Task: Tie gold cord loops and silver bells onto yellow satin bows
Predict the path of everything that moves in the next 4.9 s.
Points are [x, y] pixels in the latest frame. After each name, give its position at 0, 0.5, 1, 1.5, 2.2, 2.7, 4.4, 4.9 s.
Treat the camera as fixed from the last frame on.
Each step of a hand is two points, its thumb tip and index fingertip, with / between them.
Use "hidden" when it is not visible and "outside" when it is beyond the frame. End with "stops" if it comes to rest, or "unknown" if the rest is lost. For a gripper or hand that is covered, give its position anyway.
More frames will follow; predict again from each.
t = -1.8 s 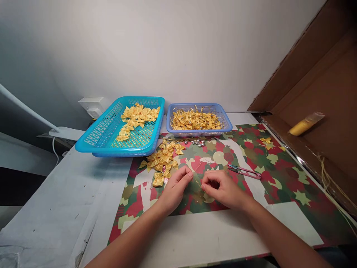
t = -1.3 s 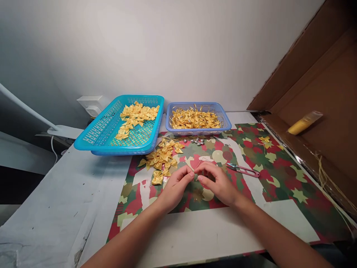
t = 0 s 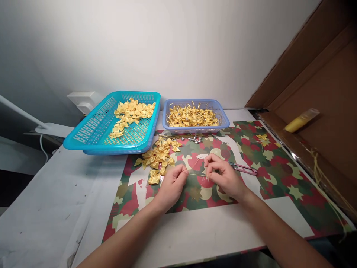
red thread snips: [243, 169] [243, 169] [243, 169] [241, 167] [238, 165] [236, 166] [241, 150] [240, 153]
gold cord: [196, 175] [196, 169] [191, 182] [216, 175] [217, 169] [219, 168] [195, 177] [195, 177]
left hand: [188, 171]/[182, 180] [190, 171]/[184, 182] [192, 176]/[185, 188] [233, 175]/[226, 188] [226, 161]/[225, 174] [228, 161]/[226, 174] unknown
right hand: [208, 175]/[213, 182] [221, 169]/[218, 171] [206, 180]/[207, 186] [231, 172]/[231, 176] [239, 164]/[244, 168] [237, 161]/[233, 175] [237, 149]/[236, 148] [234, 152]/[233, 150]

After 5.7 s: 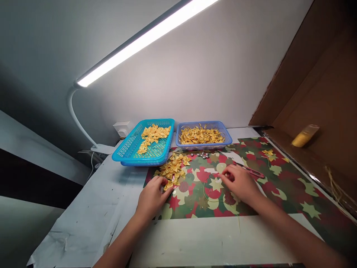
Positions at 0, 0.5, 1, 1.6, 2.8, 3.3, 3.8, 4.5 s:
gold cord: [204, 191] [205, 193] [206, 191] [200, 180] [195, 185] [196, 199] [190, 220] [193, 208]
left hand: [173, 186]/[168, 186] [171, 187]/[166, 185] [173, 184]/[171, 180] [199, 175]/[199, 177] [193, 178]/[192, 182] [159, 170]/[159, 173] [187, 209]/[187, 215] [193, 192]/[194, 197]
right hand: [221, 173]/[224, 177] [207, 178]/[207, 182] [208, 179]/[204, 182] [197, 174]/[198, 180] [197, 196]/[198, 202] [235, 219]/[245, 235] [188, 227]/[184, 233] [243, 210]/[235, 204]

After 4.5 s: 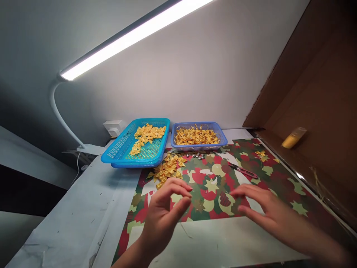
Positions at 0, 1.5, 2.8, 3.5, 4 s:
gold cord: [189, 212] [219, 183] [216, 192] [207, 189] [207, 194]
yellow satin bow: hidden [168, 182] [201, 180] [200, 185] [201, 188]
left hand: [190, 196]/[190, 201] [171, 181]/[171, 180] [199, 183]/[200, 182] [203, 189]/[203, 182] [203, 190]/[202, 182]
right hand: [239, 212]/[231, 206] [225, 170]/[226, 171] [211, 177]/[212, 180] [206, 188]/[207, 189] [205, 187]/[206, 191]

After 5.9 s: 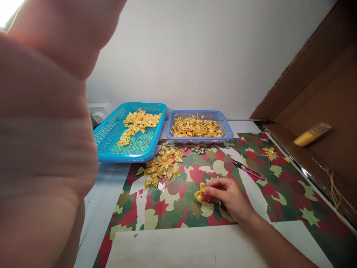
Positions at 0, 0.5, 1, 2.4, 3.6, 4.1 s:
right hand: [205, 189]/[206, 191] [204, 190]/[206, 191] [208, 186]/[207, 187] [204, 196]/[204, 200] [203, 198]/[202, 204] [200, 197]/[203, 201]

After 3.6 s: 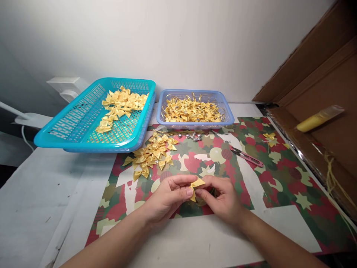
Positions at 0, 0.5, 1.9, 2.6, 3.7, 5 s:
gold cord: hidden hidden hidden hidden [229, 183] [204, 181]
yellow satin bow: [195, 187] [195, 188] [196, 189] [195, 187] [191, 192] [206, 188]
left hand: [195, 192]/[197, 179] [196, 193]/[197, 180] [198, 194]/[198, 180] [197, 189]/[197, 176] [192, 191]/[201, 179] [183, 140]/[187, 139]
right hand: [197, 190]/[197, 195] [194, 190]/[197, 193] [193, 190]/[197, 194] [194, 184]/[194, 191] [288, 183]/[280, 191] [209, 168]/[207, 160]

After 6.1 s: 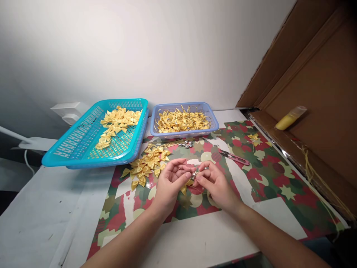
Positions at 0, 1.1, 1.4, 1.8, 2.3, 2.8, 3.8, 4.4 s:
gold cord: [195, 179] [198, 188] [206, 190] [206, 189] [195, 184] [194, 179] [192, 185] [192, 185]
yellow satin bow: [187, 185] [187, 185] [185, 182] [184, 181] [184, 181] [184, 180] stops
silver bell: [194, 175] [203, 195] [201, 194] [191, 186] stops
left hand: [192, 172]/[186, 162] [190, 180]/[190, 175] [185, 186]/[183, 185] [185, 183]/[185, 184] [191, 184]/[191, 183] [188, 184]/[187, 188] [188, 184]/[185, 188] [186, 187]/[183, 191]
right hand: [196, 173]/[201, 173] [198, 178]/[195, 185] [228, 175]/[223, 187] [260, 188]/[259, 209] [195, 182]/[201, 195] [195, 177]/[198, 192] [194, 187]/[201, 199] [194, 188]/[202, 200]

